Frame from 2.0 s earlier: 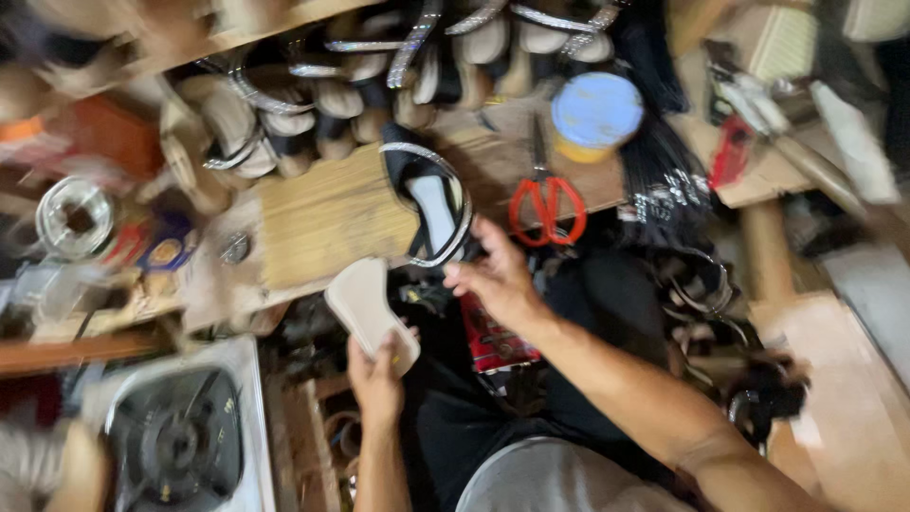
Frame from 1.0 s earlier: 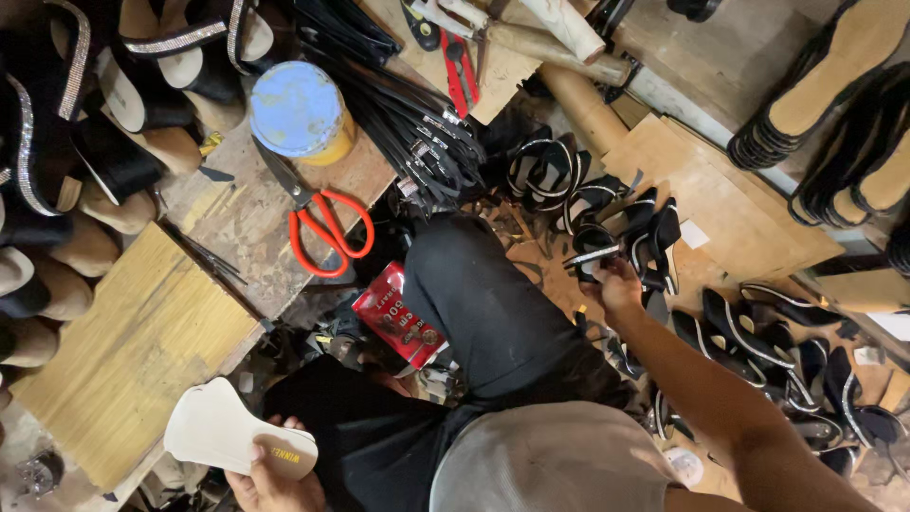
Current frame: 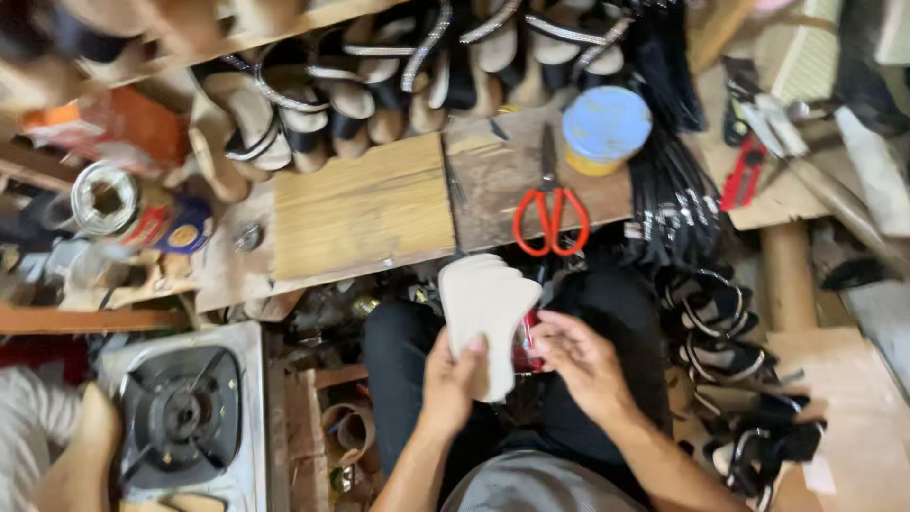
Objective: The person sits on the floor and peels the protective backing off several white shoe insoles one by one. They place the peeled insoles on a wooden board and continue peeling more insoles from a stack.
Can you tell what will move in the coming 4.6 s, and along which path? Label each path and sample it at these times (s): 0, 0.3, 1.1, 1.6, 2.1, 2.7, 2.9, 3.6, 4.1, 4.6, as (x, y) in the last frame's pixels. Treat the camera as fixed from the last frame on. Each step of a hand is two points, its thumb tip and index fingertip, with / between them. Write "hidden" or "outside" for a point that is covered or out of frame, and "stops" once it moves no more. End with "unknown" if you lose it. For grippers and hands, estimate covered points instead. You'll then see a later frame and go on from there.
stack of beige insoles: (483, 316) (498, 335) (428, 197) (418, 217) stops
white and beige insole: hidden hidden (548, 325) (535, 337) (495, 355) (486, 363) (476, 356) (470, 354) (470, 352) (479, 346)
left hand: (479, 343)/(484, 329) (501, 353)/(509, 335) (466, 178)/(452, 156) (534, 318)/(546, 307) (476, 346)/(496, 328) (491, 360)/(481, 334) (484, 360)/(475, 335) (482, 359)/(472, 335) (485, 360)/(472, 336) (482, 369)/(484, 362)
right hand: (541, 339)/(538, 319) (518, 338)/(516, 325) (550, 313)/(548, 298) (539, 318)/(534, 295) (501, 336)/(511, 319) (505, 349)/(498, 339) (501, 358)/(494, 349) (504, 357)/(494, 349) (509, 360)/(503, 350) (502, 360)/(502, 345)

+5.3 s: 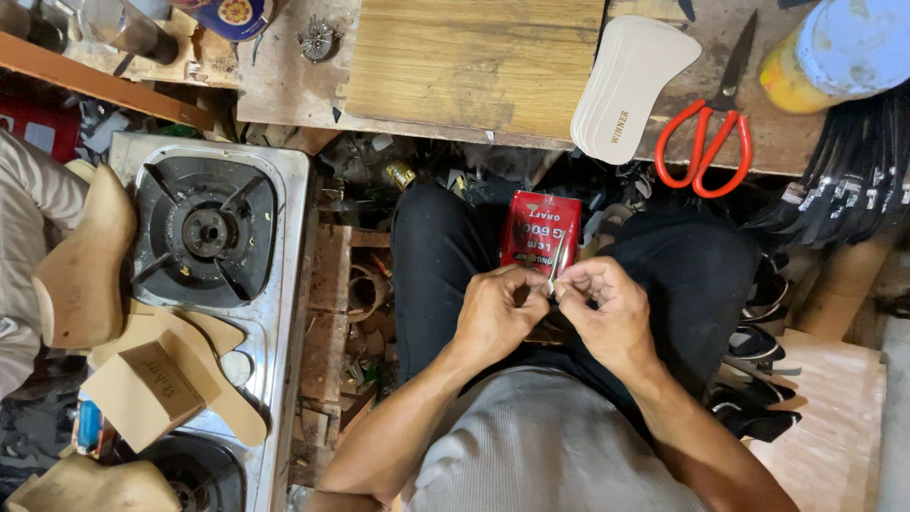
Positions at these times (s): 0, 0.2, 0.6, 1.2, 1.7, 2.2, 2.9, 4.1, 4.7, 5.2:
white and beige insole: (553, 270) (542, 276) (532, 248) (420, 181) (427, 67) (435, 59) (420, 50) stops
white and beige insole: hidden (567, 276) (565, 243) (661, 135) (536, 52) (520, 64) stops
white and beige insole: hidden hidden hidden hidden hidden hidden (642, 77) (538, 271) (531, 265) (529, 267)
left hand: (539, 293)/(542, 283) (518, 284)/(525, 280) (521, 267)/(527, 260) (373, 198)/(375, 192) (408, 26)/(416, 14) (477, 134)/(468, 64) (544, 200)/(544, 175) (544, 269)/(540, 222) stops
right hand: (559, 289)/(569, 277) (586, 280)/(599, 264) (558, 269)/(559, 243) (694, 126)/(697, 113) outside (581, 172)/(601, 128) (645, 135)/(642, 106) (562, 284)/(554, 276) stops

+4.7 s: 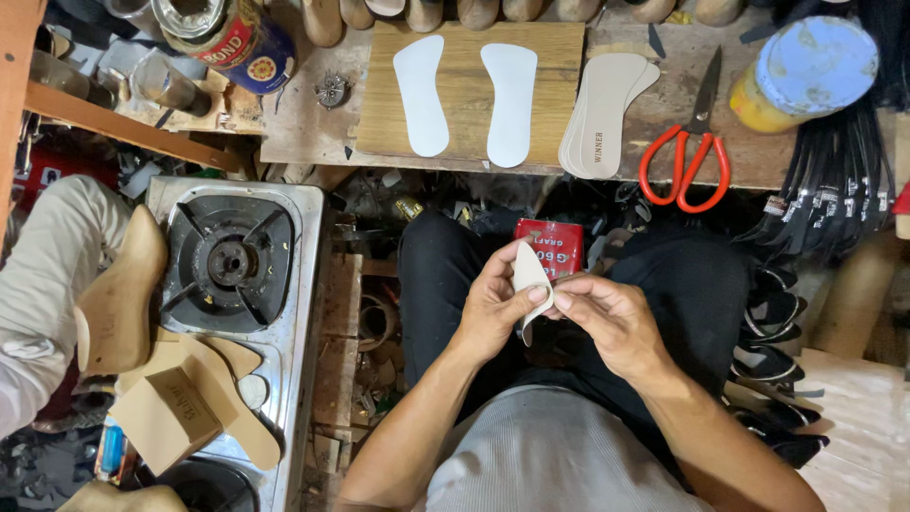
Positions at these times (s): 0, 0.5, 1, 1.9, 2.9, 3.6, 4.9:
white and beige insole: (532, 284) (530, 287) (531, 292) (531, 291) (548, 272) (542, 284) (444, 232)
white and beige insole: hidden hidden hidden hidden hidden (552, 291) (642, 180)
left hand: (543, 291)/(531, 242) (541, 293)/(533, 247) (546, 298)/(543, 255) (548, 300)/(545, 256) (539, 302)/(534, 283) (527, 309)/(525, 299) (395, 265)/(394, 262)
right hand: (564, 298)/(553, 298) (563, 301)/(553, 300) (564, 308)/(555, 303) (568, 311)/(557, 306) (567, 300)/(565, 295) (566, 306)/(568, 300) (698, 188)/(690, 187)

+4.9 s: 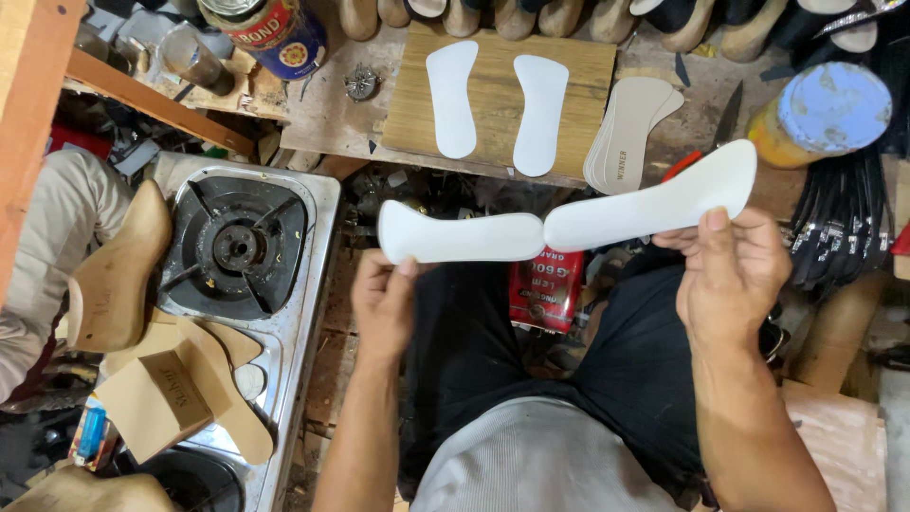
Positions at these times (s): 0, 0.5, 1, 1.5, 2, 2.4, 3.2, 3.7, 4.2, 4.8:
white and beige insole: (458, 236) (311, 252) (405, 291) (443, 106) (461, 111) stops
white and beige insole: (661, 202) (655, 126) (541, 111) stops
white and beige insole: hidden hidden hidden hidden hidden (654, 129) (642, 157) (528, 269) (532, 305) (531, 312)
left hand: (408, 264)/(406, 261) (316, 283)/(311, 278) (373, 268)/(373, 254) (422, 63)/(424, 52) (511, 219)/(515, 207) (543, 253)/(556, 244) (546, 263)/(561, 258) (528, 241)/(534, 221) (547, 298)/(548, 284) (548, 312)/(551, 295)
right hand: (716, 214)/(708, 212) (684, 129)/(690, 120) (556, 61)/(554, 66) (571, 144)/(576, 120) (618, 176)/(619, 165) (670, 162)/(678, 141) (651, 192)/(655, 188) (557, 313)/(560, 302) (575, 302)/(560, 304) (573, 311)/(560, 316)

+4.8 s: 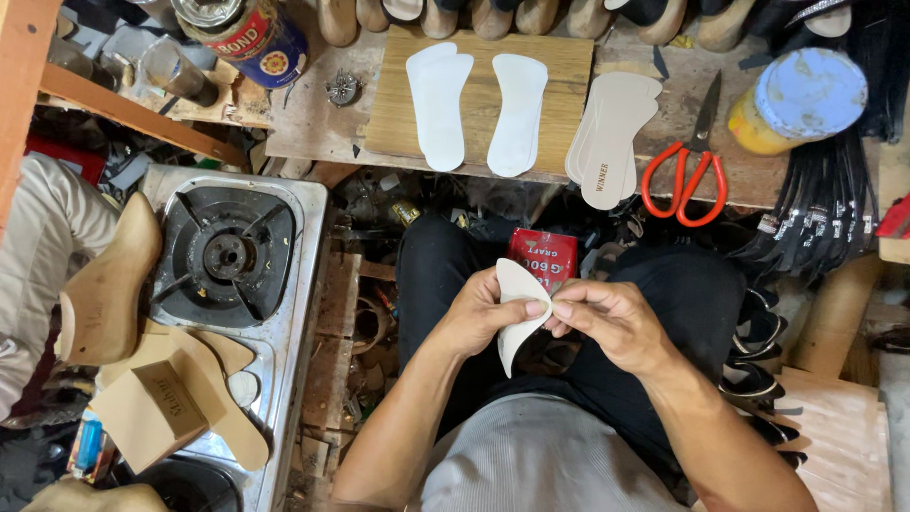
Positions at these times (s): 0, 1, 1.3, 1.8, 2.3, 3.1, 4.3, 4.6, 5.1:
white and beige insole: (520, 309) (520, 313) (519, 312) (550, 275) (546, 287) (533, 286) (401, 293) (409, 251) (440, 106)
white and beige insole: hidden hidden hidden hidden hidden (548, 281) (562, 94) (515, 115) (515, 115)
left hand: (537, 307)/(540, 291) (536, 313)/(540, 298) (539, 312)/(541, 296) (538, 305)/(539, 291) (537, 317)/(535, 295) (516, 305)/(522, 301) (378, 271)/(371, 266) (390, 231)/(390, 223) (425, 37)/outside
right hand: (562, 305)/(550, 312) (562, 316)/(551, 314) (559, 317)/(551, 315) (557, 297)/(557, 291) (554, 306)/(555, 300) (542, 312)/(548, 289) (564, 67)/(572, 42) (551, 111)/(580, 62) (599, 206)/(609, 184)

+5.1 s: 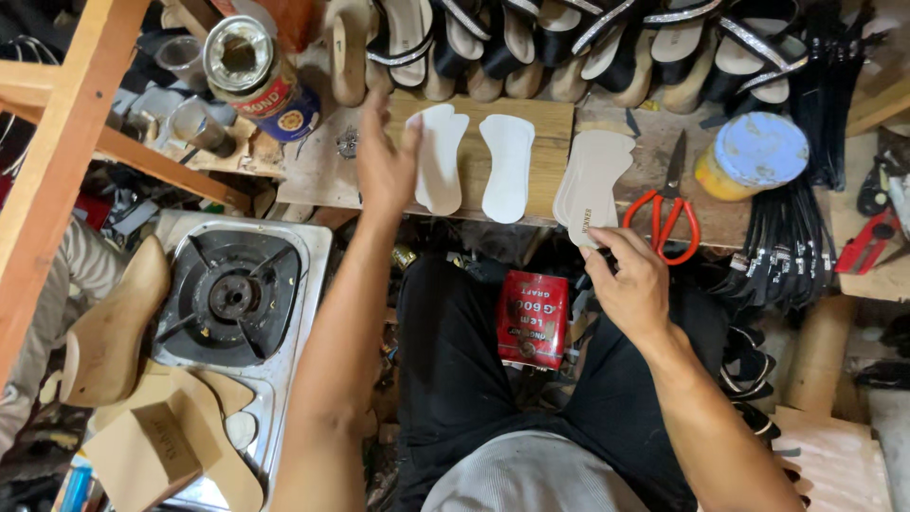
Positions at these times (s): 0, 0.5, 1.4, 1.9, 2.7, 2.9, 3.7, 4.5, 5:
white and beige insole: hidden (632, 175) (508, 338) (511, 345) (514, 343) (521, 318) (527, 317) (529, 316) (547, 295)
left hand: (427, 102)/(385, 68) (499, 299)/(504, 288) (520, 333)/(506, 280) (525, 344)/(510, 286) (531, 346)/(512, 287) (531, 338)/(501, 288) (528, 351)/(524, 339) (513, 334)/(512, 327) (483, 318)/(496, 316)
right hand: (586, 248)/(593, 228) (649, 210)/(649, 203) (546, 340)/(534, 337) (547, 348)/(537, 347) (552, 353)/(544, 350) (555, 340)/(549, 337) (541, 346)/(538, 341) (553, 333)/(554, 327) (596, 298)/(590, 292)

